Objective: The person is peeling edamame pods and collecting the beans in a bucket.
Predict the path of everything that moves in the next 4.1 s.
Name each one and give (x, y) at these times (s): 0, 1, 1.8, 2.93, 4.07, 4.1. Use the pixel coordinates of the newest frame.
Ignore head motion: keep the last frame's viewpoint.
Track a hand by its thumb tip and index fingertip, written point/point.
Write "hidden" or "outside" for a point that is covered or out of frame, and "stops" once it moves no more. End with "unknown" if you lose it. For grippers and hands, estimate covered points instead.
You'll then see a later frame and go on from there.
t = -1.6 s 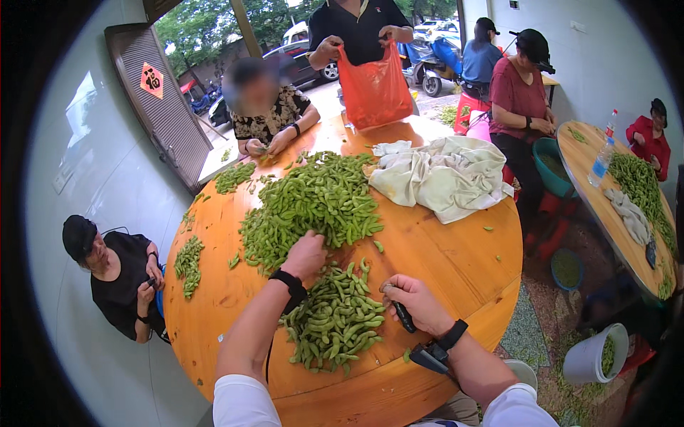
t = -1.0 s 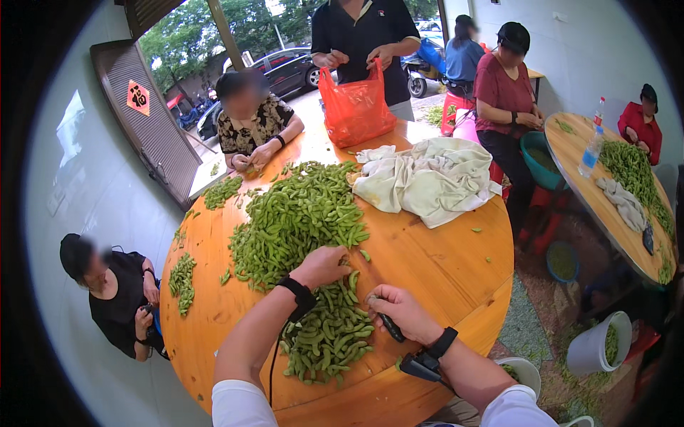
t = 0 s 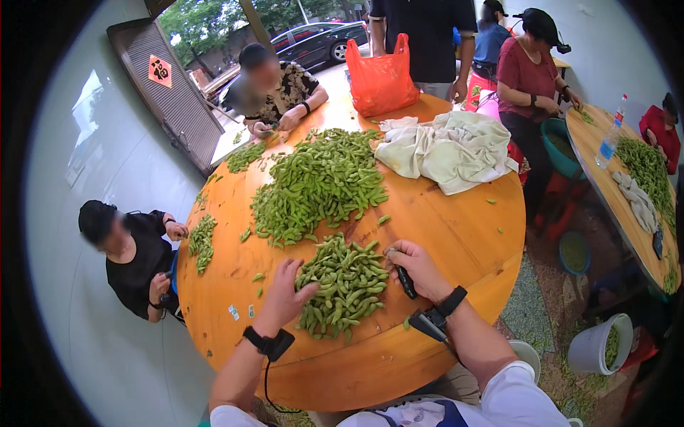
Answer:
small black-handled peeling tool: (405, 281) (410, 323) (405, 350) (391, 360) (391, 367) (391, 367)
left hand: (319, 289)/(302, 262) (350, 296)/(341, 276) (340, 323)/(339, 313) (371, 367)/(379, 362) (376, 372)/(369, 369) (376, 372)/(369, 369)
right hand: (388, 252)/(386, 255) (393, 298)/(389, 301) (389, 329)/(385, 330) (383, 360)/(378, 354) (384, 366)/(383, 360) (384, 367)/(384, 360)

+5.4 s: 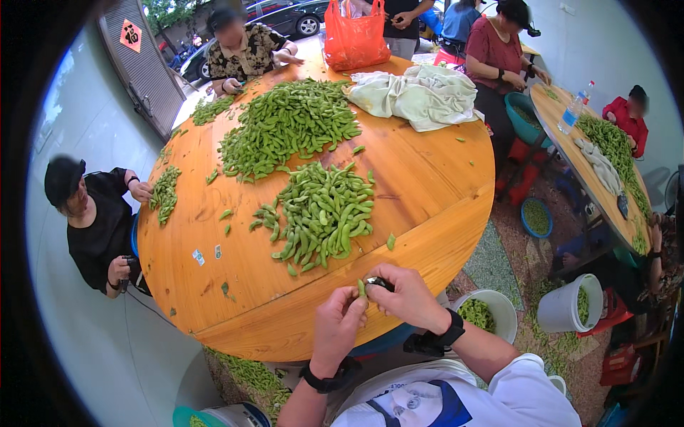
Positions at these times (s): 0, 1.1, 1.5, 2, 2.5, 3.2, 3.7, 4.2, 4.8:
small black-handled peeling tool: (382, 284) (388, 301) (387, 300) (380, 279) (388, 292) (388, 274) (385, 275) (384, 277) (392, 274)
left hand: (362, 300)/(363, 296) (352, 288)/(362, 289) (354, 282)/(360, 282) (358, 279)/(361, 283) (355, 278)/(364, 285) (357, 279)/(359, 275) (362, 289)/(363, 280) (357, 288)/(359, 279) (362, 287)/(364, 279)
right hand: (370, 288)/(370, 286) (367, 280)/(365, 283) (364, 278)/(362, 283) (368, 282)/(369, 285) (366, 276)/(366, 280) (372, 273)/(373, 275) (370, 276)/(372, 278) (374, 278)/(377, 276) (380, 277)/(383, 275)

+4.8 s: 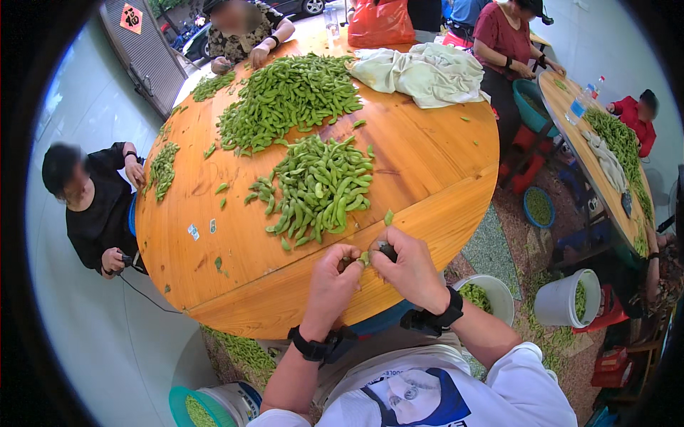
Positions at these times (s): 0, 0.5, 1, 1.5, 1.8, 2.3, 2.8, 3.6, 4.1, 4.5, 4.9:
small black-handled peeling tool: (388, 252) (404, 235) (413, 209) (392, 220) (379, 226) (380, 236) (383, 257) (382, 259) (380, 256) (379, 256) (396, 278)
green edamame pod: (364, 258) (380, 247) (392, 219) (403, 193) stops
short green edamame pod: (388, 218) (388, 218) (388, 218) (381, 221) (380, 222) (377, 225) stops
left hand: (357, 264)/(360, 256) (346, 268)/(353, 259) (349, 241)/(341, 229) (351, 249)/(348, 240) (345, 225)/(332, 214) (339, 233)/(334, 226) (352, 258)/(357, 251) (362, 270)/(360, 264) (360, 267)/(358, 261) (356, 265)/(354, 256) (347, 256)/(355, 256)
right hand: (376, 254)/(379, 252) (394, 237)/(395, 235) (414, 212)/(415, 202) (386, 224)/(388, 212) (378, 231)/(383, 223) (380, 237)/(376, 227) (377, 260)/(369, 262) (375, 257)/(370, 247) (372, 260)/(371, 265) (370, 258)/(370, 263) (366, 253)/(362, 261)

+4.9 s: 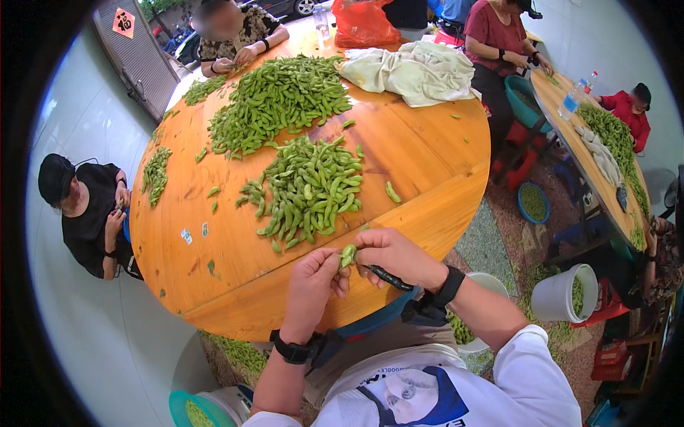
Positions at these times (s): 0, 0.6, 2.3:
small black-handled peeling tool: (388, 278) (364, 251) (360, 253)
left hand: (338, 256)/(346, 256) (339, 261)/(344, 260) (332, 266)/(329, 259)
right hand: (357, 254)/(353, 261) (355, 258)/(353, 264) (349, 255)/(346, 242)

